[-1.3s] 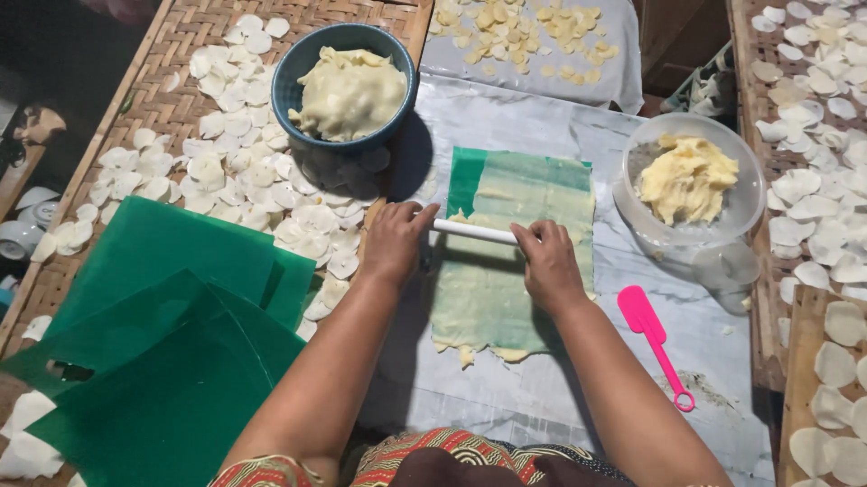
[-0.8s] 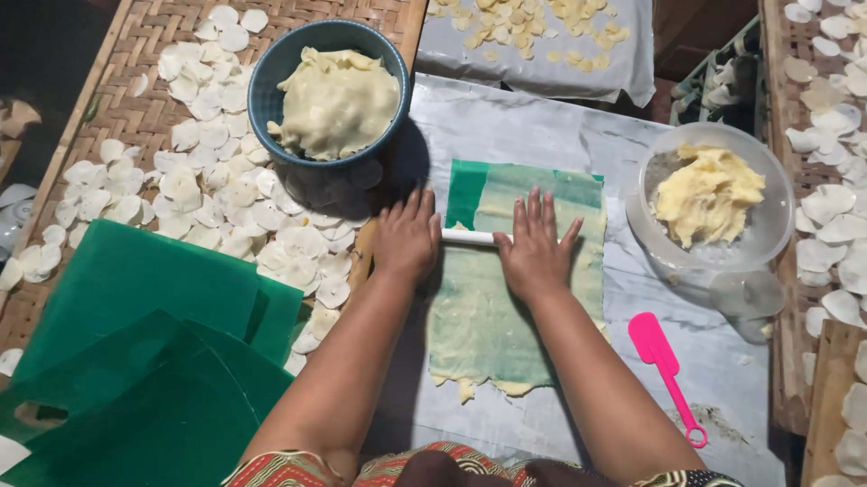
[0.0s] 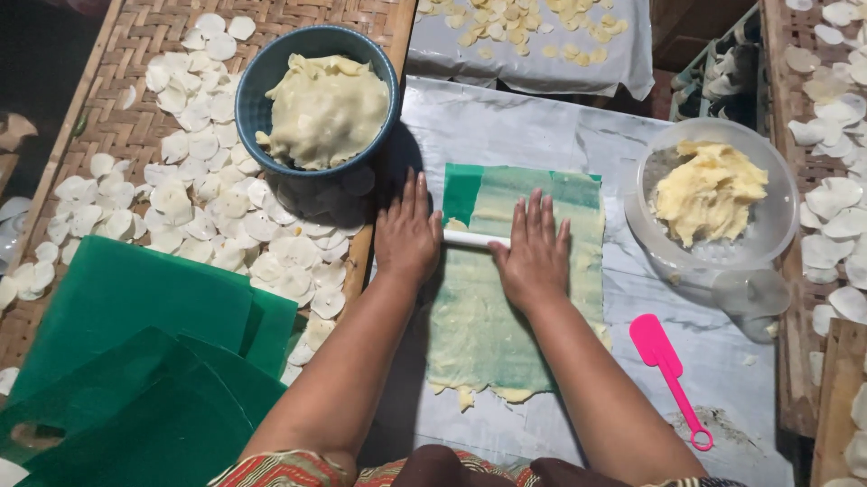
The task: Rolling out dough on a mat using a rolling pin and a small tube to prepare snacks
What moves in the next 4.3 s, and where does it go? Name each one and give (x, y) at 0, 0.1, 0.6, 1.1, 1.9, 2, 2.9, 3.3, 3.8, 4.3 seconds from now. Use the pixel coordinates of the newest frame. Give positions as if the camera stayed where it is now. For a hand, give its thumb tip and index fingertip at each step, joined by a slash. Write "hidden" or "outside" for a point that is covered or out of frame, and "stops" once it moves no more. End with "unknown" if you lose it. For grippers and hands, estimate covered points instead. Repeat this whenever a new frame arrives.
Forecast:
white tube rolling pin: (473, 239) (473, 250) (467, 274) (467, 311) (467, 370) (469, 384) (562, 354) (556, 371) (557, 387) (549, 440)
left hand: (440, 217)/(421, 181) (441, 236)/(423, 201) (436, 239)/(408, 201) (426, 267)/(391, 227) (432, 343)/(411, 302) (432, 377)/(413, 332) (523, 301)/(516, 260) (520, 350)/(509, 303) (524, 353)/(509, 306) (497, 432)/(516, 411)
right hand: (490, 242)/(523, 205) (490, 267)/(522, 228) (490, 256)/(524, 220) (497, 282)/(525, 248) (497, 364)/(516, 320) (497, 398)/(516, 352) (611, 324)/(617, 294) (598, 365)/(614, 328) (599, 372)/(619, 335) (601, 459)/(590, 434)

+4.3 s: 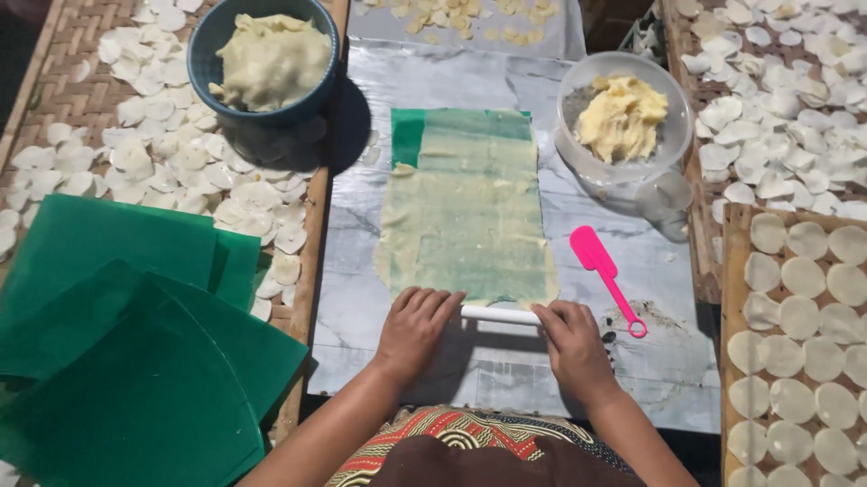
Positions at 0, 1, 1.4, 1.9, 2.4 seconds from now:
white tube rolling pin: (497, 314) (438, 149) (425, 126) (436, 183) (455, 242)
left hand: (452, 312)/(465, 289) (418, 86)/(396, 58) (376, 85)/(369, 55) (402, 147)/(386, 116) (400, 260)/(385, 226)
right hand: (543, 329)/(531, 305) (450, 93)/(472, 69) (461, 145)/(460, 133) (458, 168)/(469, 140) (474, 266)/(475, 239)

